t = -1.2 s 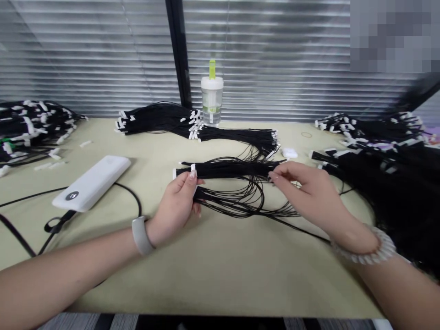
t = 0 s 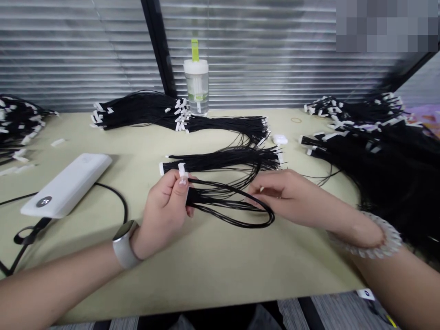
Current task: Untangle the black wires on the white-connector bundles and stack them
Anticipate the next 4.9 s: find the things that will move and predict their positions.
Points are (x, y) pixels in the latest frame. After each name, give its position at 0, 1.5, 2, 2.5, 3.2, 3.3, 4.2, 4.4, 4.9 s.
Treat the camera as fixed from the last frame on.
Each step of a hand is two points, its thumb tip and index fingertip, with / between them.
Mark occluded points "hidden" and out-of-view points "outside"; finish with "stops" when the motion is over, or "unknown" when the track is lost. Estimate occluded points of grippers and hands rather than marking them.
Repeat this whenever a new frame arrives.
black wire bundle with white connectors: (230, 199) (243, 221) (244, 220) (245, 221) (242, 213) (244, 215) (245, 236) (247, 240) (247, 243)
left hand: (186, 175)/(194, 186) (204, 194)/(206, 206) (205, 194)/(204, 210) (207, 196)/(203, 214) (208, 190)/(209, 205) (207, 190)/(210, 206) (213, 194)/(213, 218) (215, 197)/(214, 221) (217, 200)/(216, 224)
right hand: (252, 197)/(258, 207) (221, 223)/(224, 238) (221, 224)/(224, 240) (223, 228)/(224, 237) (315, 140)/(307, 133) (347, 121)/(338, 108) (238, 199)/(236, 204) (236, 200)/(235, 205) (234, 205)/(237, 211)

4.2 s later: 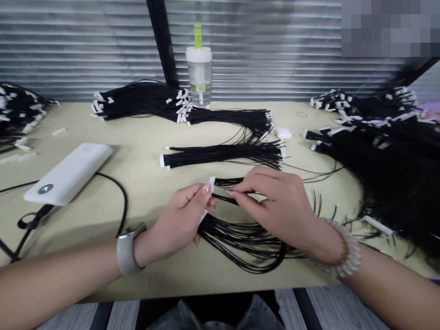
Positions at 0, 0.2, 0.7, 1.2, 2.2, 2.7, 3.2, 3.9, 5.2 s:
black wire bundle with white connectors: (244, 227) (245, 232) (246, 235) (245, 212) (244, 212) (246, 212) (242, 210) (243, 218) (242, 216)
left hand: (213, 185)/(212, 209) (215, 188)/(213, 212) (217, 192)/(215, 215) (202, 179)/(204, 198) (204, 178)/(208, 195) (206, 180)/(209, 199) (208, 183)/(211, 201) (212, 187)/(214, 204) (210, 184)/(212, 202)
right hand: (238, 191)/(236, 195) (236, 192)/(235, 197) (234, 197)/(237, 203) (245, 198)/(267, 176) (224, 217)/(234, 229) (260, 191)/(262, 197) unknown

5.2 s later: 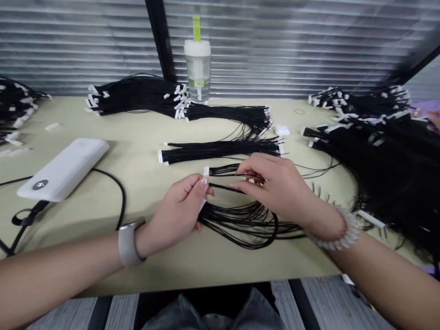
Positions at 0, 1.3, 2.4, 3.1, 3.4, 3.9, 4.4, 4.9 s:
black wire bundle with white connectors: (241, 211) (245, 206) (244, 204) (240, 201) (241, 210) stops

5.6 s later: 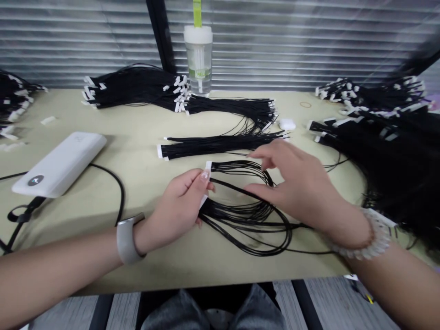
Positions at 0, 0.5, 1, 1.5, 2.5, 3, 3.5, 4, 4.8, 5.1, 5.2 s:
black wire bundle with white connectors: (246, 207) (244, 196) (246, 203) (246, 203) (243, 198) (246, 211) (246, 213) (248, 218) (241, 187) (245, 192) (246, 199)
left hand: (210, 173)/(212, 192) (199, 163)/(205, 180) (207, 169)/(211, 187) (208, 170)/(213, 187) (212, 172)/(214, 192) (217, 180)/(217, 199) (218, 183)/(215, 202) (221, 188)/(216, 207) (195, 161)/(203, 176) (201, 163)/(207, 180) (204, 166)/(209, 184)
right hand: (247, 185)/(252, 163) (255, 209)/(278, 216) unknown

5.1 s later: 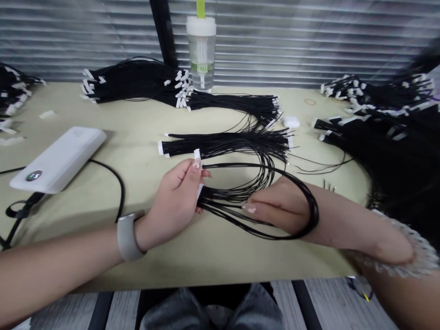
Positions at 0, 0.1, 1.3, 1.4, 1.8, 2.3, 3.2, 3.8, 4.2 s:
black wire bundle with white connectors: (247, 191) (248, 198) (250, 203) (249, 202) (248, 196) (246, 196) (245, 208) (247, 208) (244, 192)
left hand: (202, 161)/(208, 178) (205, 164)/(210, 182) (208, 169)/(212, 186) (209, 169)/(213, 186) (210, 169)/(212, 186) (211, 171)/(214, 189) (215, 176)/(217, 195) (214, 172)/(215, 192) (201, 160)/(207, 178)
right hand: (250, 210)/(276, 217) (235, 209)/(257, 221) (222, 211)/(230, 222) (230, 210)/(229, 218) (314, 126)/(305, 117) (280, 152)/(275, 147) (244, 182)/(240, 183) (241, 185)/(253, 162) (266, 201)/(292, 208)

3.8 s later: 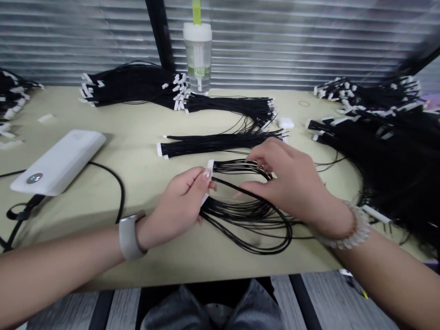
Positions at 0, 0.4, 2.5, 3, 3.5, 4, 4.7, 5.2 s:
black wire bundle with white connectors: (244, 205) (241, 190) (239, 183) (231, 176) (234, 178) (240, 194) (242, 203) (241, 203)
left hand: (212, 171)/(213, 191) (199, 160)/(206, 177) (201, 161)/(206, 177) (189, 154)/(198, 167) (192, 156)/(199, 170) (209, 168)/(212, 186) (215, 178)/(215, 194) (216, 177)/(215, 194)
right hand: (238, 184)/(249, 162) (262, 198)/(286, 205) (290, 132)/(298, 106) (323, 128)/(315, 101) (340, 105)/(354, 80) (245, 172)/(245, 178) (240, 175)/(237, 183) (242, 177)/(243, 183)

